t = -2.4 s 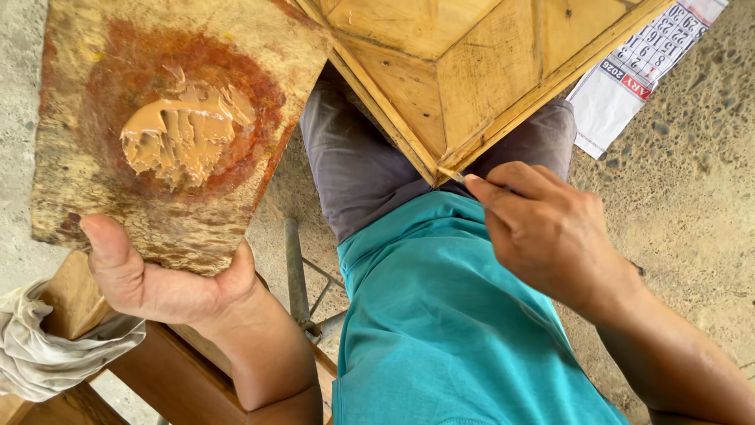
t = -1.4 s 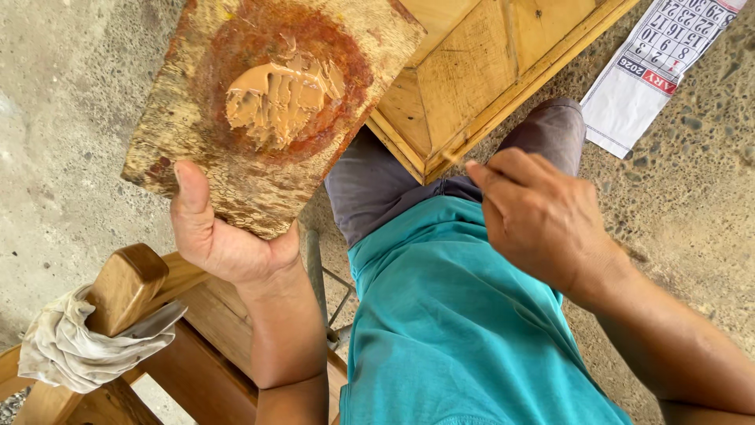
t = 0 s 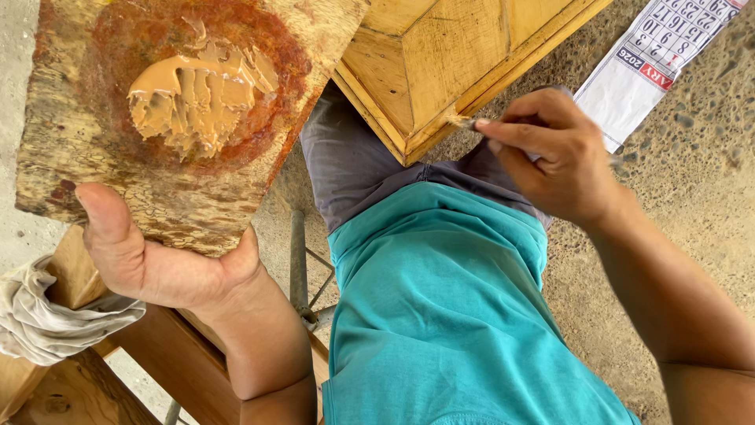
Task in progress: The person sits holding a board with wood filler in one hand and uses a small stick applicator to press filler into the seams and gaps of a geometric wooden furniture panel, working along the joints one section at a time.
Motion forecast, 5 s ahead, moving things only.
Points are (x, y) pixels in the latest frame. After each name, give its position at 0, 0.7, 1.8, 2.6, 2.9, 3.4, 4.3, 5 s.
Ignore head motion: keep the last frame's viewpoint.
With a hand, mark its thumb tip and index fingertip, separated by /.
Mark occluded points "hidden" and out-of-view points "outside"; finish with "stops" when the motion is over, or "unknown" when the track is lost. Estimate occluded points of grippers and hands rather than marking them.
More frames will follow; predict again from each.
stained wooden board with filler: (183, 94) (169, 123) (169, 117) (165, 113) (164, 111) (162, 113) (166, 117) (165, 121)
thin metal applicator blade: (537, 138) (584, 73) (578, 106) (556, 132) (567, 110) (534, 131) (507, 137) (527, 139)
left hand: (94, 207)/(110, 163) (86, 258)/(95, 205) (82, 249)/(89, 196) (74, 249)/(79, 197) (81, 250)/(91, 200) (75, 256)/(87, 202) (76, 250)/(81, 192) (71, 252)/(80, 183)
right hand: (487, 139)/(476, 131) (513, 107)/(483, 114) (506, 109)/(488, 110) (496, 135)/(476, 128) (514, 124)/(493, 121) (492, 139)/(479, 127) (485, 135)/(475, 121) (488, 140)/(472, 131)

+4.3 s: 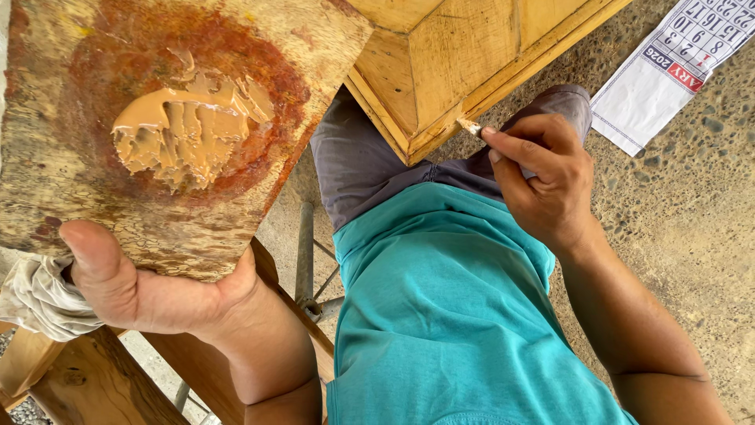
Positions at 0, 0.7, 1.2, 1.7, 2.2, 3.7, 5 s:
stained wooden board with filler: (171, 118) (171, 121) (171, 122) (169, 121) (222, 97) outside outside
thin metal applicator blade: (519, 153) (540, 158) (533, 172) (532, 180) (565, 164) (582, 179) (549, 126)
left hand: (73, 249)/(83, 189) (69, 250)/(83, 178) (79, 254)/(81, 191) (79, 259)/(90, 205) (122, 177)/(125, 106) outside outside
right hand: (497, 150)/(487, 135) (499, 155)/(483, 145) (514, 156)/(502, 145) (491, 168)/(472, 155) (548, 159)/(550, 125) (568, 174)/(568, 141) (496, 108)/(483, 74)

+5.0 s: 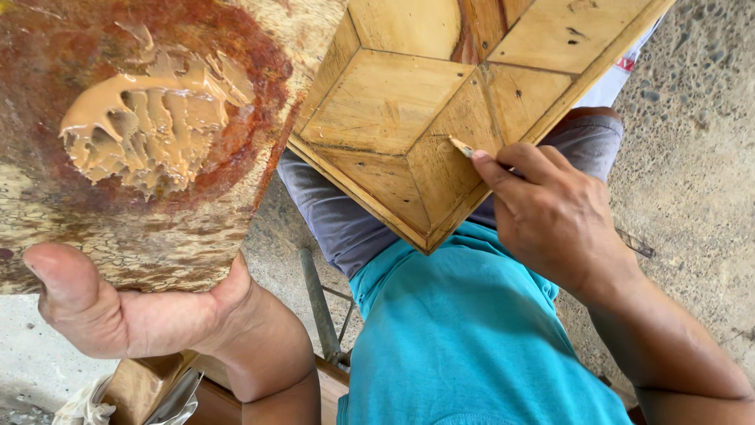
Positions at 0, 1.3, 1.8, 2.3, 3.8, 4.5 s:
stained wooden board with filler: (136, 112) (131, 164) (121, 179) (125, 171) (118, 172) (144, 223)
thin metal applicator blade: (545, 195) (614, 137) (624, 84) (597, 116) (646, 118) (526, 32)
left hand: (23, 267)/(46, 191) (85, 324)/(83, 265) (77, 328)/(67, 256) (76, 321)/(66, 247) (59, 305)/(53, 215) (140, 341)/(77, 340)
right hand: (496, 184)/(478, 157) (600, 124)/(575, 106) (566, 78)/(538, 55) (569, 92)/(542, 81) (593, 108)/(564, 104) (503, 40)/(471, 41)

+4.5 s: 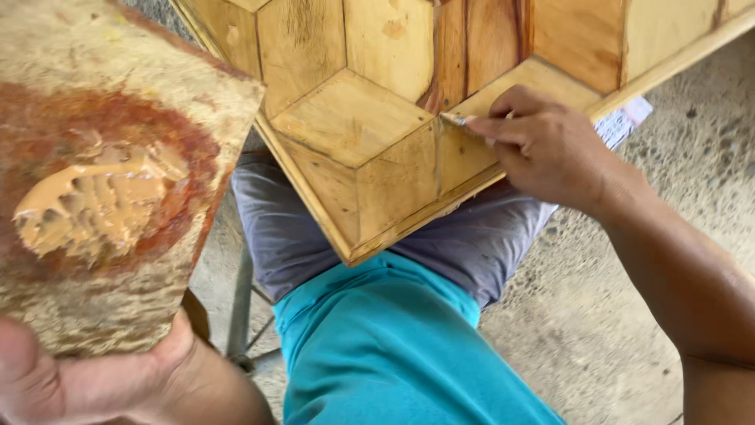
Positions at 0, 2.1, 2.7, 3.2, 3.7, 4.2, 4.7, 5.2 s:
stained wooden board with filler: (88, 189) hidden (156, 255) (143, 194) (76, 204) (32, 205) (31, 202) (38, 199)
thin metal applicator blade: (519, 139) (585, 46) (522, 47) (564, 183) (530, 176) (519, 169) (512, 201) (493, 193)
right hand: (498, 138)/(471, 128) (562, 114)/(533, 131) (511, 87)/(484, 106) (557, 177)/(546, 157) (490, 144)/(477, 132) (489, 141)/(469, 132) (470, 168)/(458, 152) (451, 161)/(439, 151)

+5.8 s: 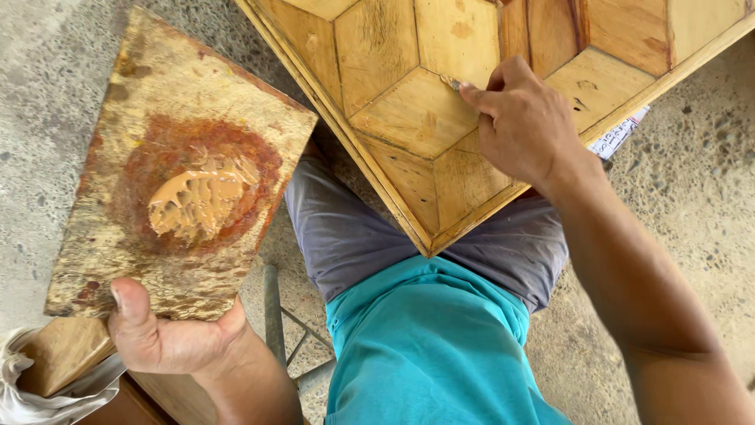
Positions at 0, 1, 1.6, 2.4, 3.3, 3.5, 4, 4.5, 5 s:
stained wooden board with filler: (179, 183) (183, 175) (174, 171) (170, 165) (216, 265) (222, 269) (237, 234) (222, 246) (216, 232)
thin metal applicator blade: (521, 120) (526, 139) (552, 150) (562, 158) outside outside outside outside (626, 28)
left hand: (114, 286)/(105, 219) (109, 272)/(120, 232) (96, 264)/(109, 211) (93, 254)/(105, 190) (206, 396)/(225, 359) (229, 401)/(238, 365) (214, 368)/(221, 334) (214, 361)/(213, 346) (201, 328)/(198, 321)
right hand: (489, 105)/(466, 93) (487, 117)/(466, 114) (509, 126)/(489, 119) (521, 133)/(503, 128) (480, 49)/(457, 77) (503, 55)/(480, 88) (484, 34)/(465, 58) (490, 47)/(471, 83) (603, 47)/(575, 55)

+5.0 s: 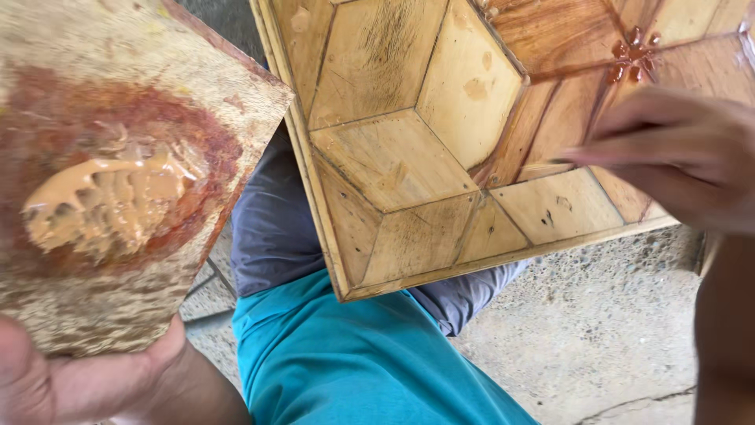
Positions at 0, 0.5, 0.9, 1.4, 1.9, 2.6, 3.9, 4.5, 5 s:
stained wooden board with filler: (97, 183) (73, 213) (43, 250) (39, 243) (45, 249) (143, 321) (209, 269) outside (45, 136)
thin metal applicator blade: (625, 163) (550, 218) (564, 188) (563, 195) (573, 314) hidden (532, 384) (408, 294) (440, 297)
left hand: (23, 306)/(32, 283) outside outside outside outside (2, 393)/(100, 307) (96, 332)/(123, 246) outside outside
right hand: (597, 167)/(569, 161) (549, 215)/(551, 192) (530, 158)/(514, 145) (527, 167)/(504, 154) (579, 311)/(587, 293) unknown

